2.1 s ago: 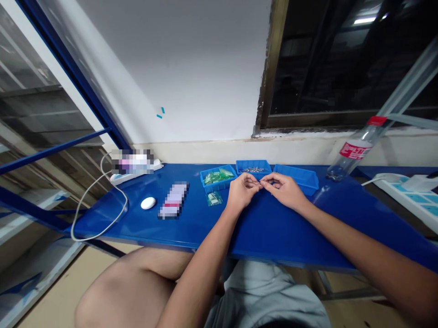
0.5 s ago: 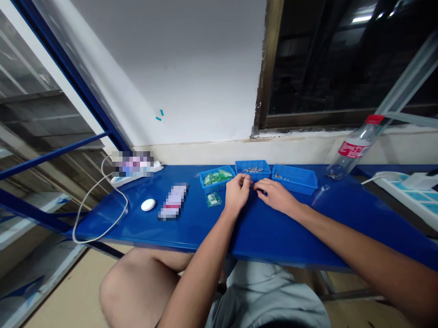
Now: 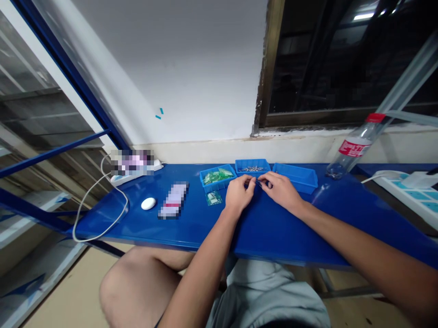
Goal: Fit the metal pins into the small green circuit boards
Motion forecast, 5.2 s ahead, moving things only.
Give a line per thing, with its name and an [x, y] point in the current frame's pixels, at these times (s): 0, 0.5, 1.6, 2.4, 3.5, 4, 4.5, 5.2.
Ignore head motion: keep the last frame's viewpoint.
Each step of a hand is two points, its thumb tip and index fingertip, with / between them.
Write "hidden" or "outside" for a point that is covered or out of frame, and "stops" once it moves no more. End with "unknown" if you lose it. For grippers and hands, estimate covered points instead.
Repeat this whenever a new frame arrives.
left hand: [256, 180]/[257, 182] [253, 178]/[258, 176] [263, 182]/[260, 177] [261, 188]/[256, 170] [245, 171]/[245, 167] [248, 173]/[248, 169] [258, 181]/[259, 179] [258, 179]/[256, 171]
right hand: [262, 184]/[257, 183] [261, 181]/[261, 175] [265, 182]/[261, 180] [264, 185]/[264, 187] [263, 190]/[253, 188] [265, 188]/[254, 187] [263, 181]/[260, 179] [264, 182]/[259, 178]

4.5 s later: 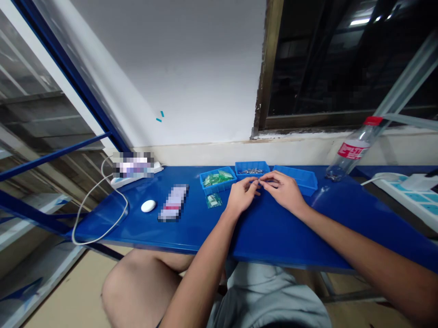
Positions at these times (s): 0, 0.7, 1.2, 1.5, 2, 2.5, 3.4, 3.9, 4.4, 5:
left hand: [258, 182]/[259, 180] [258, 181]/[256, 173] [257, 188]/[253, 172] [259, 185]/[253, 170] [258, 182]/[249, 168] [246, 176]/[251, 179] [249, 177]/[252, 183] stops
right hand: [263, 183]/[260, 181] [264, 184]/[259, 179] [258, 186]/[257, 186] [263, 182]/[261, 186] [259, 186]/[258, 187] [253, 188]/[253, 191] [255, 196]/[248, 198] [257, 194]/[250, 196] [260, 191]/[252, 192] [260, 189]/[251, 190]

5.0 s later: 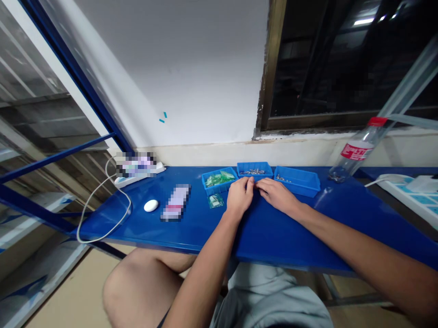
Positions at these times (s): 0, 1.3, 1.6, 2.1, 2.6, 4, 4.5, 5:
left hand: [253, 179]/[256, 186] [260, 182]/[259, 178] [259, 184]/[257, 176] [260, 192]/[260, 177] [257, 181]/[254, 171] [258, 182]/[261, 184] [257, 186]/[260, 184] [257, 182]/[255, 174]
right hand: [262, 190]/[253, 191] [264, 186]/[259, 180] [261, 188]/[258, 185] [261, 186]/[263, 190] [259, 186]/[257, 190] [262, 187]/[258, 188] [265, 184]/[261, 183] [265, 185]/[260, 178]

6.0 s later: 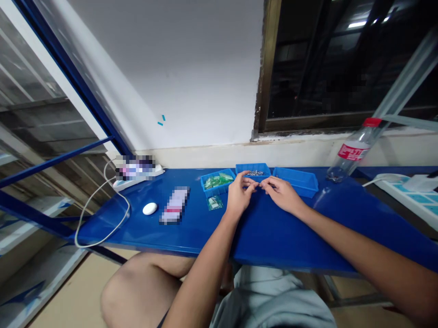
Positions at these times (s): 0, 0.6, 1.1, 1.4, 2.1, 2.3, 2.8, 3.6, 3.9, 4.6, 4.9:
left hand: [257, 185]/[251, 172] [252, 182]/[252, 173] [252, 194]/[261, 193] [248, 194]/[257, 191] [249, 194]/[254, 186] [251, 191]/[254, 184] [255, 188]/[258, 184] [255, 184]/[249, 182] [256, 189]/[258, 189] [254, 191]/[249, 180] [253, 192]/[250, 182]
right hand: [263, 184]/[260, 189] [262, 181]/[259, 184] [259, 182]/[261, 192] [259, 190]/[257, 191] [260, 193]/[251, 191] [262, 191]/[253, 186] [262, 188]/[259, 187] [261, 186]/[258, 184] [261, 187]/[257, 187] [262, 187]/[259, 182] [264, 185]/[260, 180]

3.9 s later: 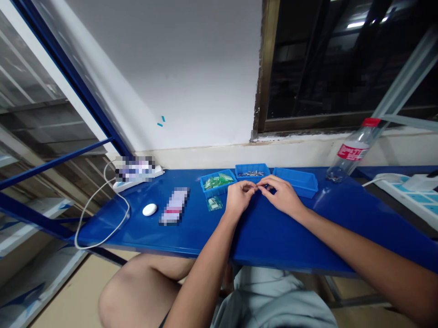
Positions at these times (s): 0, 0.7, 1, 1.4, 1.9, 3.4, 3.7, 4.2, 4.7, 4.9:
left hand: [256, 190]/[257, 189] [254, 191]/[249, 180] [253, 193]/[250, 182] [255, 191]/[255, 184] [262, 187]/[259, 181] [256, 186]/[257, 182] [256, 197]/[262, 193] [249, 194]/[258, 190] [244, 181]/[248, 178] [245, 181]/[249, 178]
right hand: [261, 188]/[257, 187] [262, 187]/[259, 183] [264, 186]/[260, 180] [263, 190]/[260, 191] [263, 188]/[261, 187] [261, 184]/[260, 188] [263, 180]/[262, 186] [258, 180]/[259, 188] [251, 201]/[239, 195] [253, 202]/[243, 205]

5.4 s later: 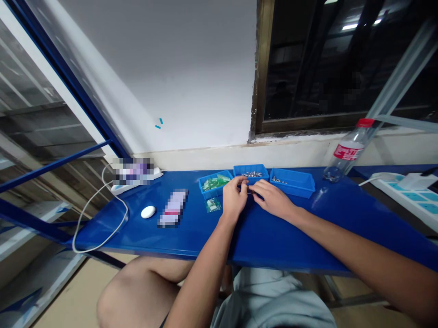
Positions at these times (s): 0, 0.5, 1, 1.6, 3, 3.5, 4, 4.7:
left hand: [245, 182]/[250, 180] [256, 187]/[257, 183] [254, 193]/[254, 178] [254, 183]/[251, 178] [256, 189]/[248, 181] [255, 184]/[247, 179] [259, 184]/[256, 181] [254, 189]/[249, 176]
right hand: [254, 195]/[246, 194] [259, 188]/[257, 187] [256, 190]/[256, 191] [258, 187]/[255, 192] [259, 186]/[258, 183] [261, 185]/[257, 175] [261, 188]/[257, 183] [258, 189]/[253, 187]

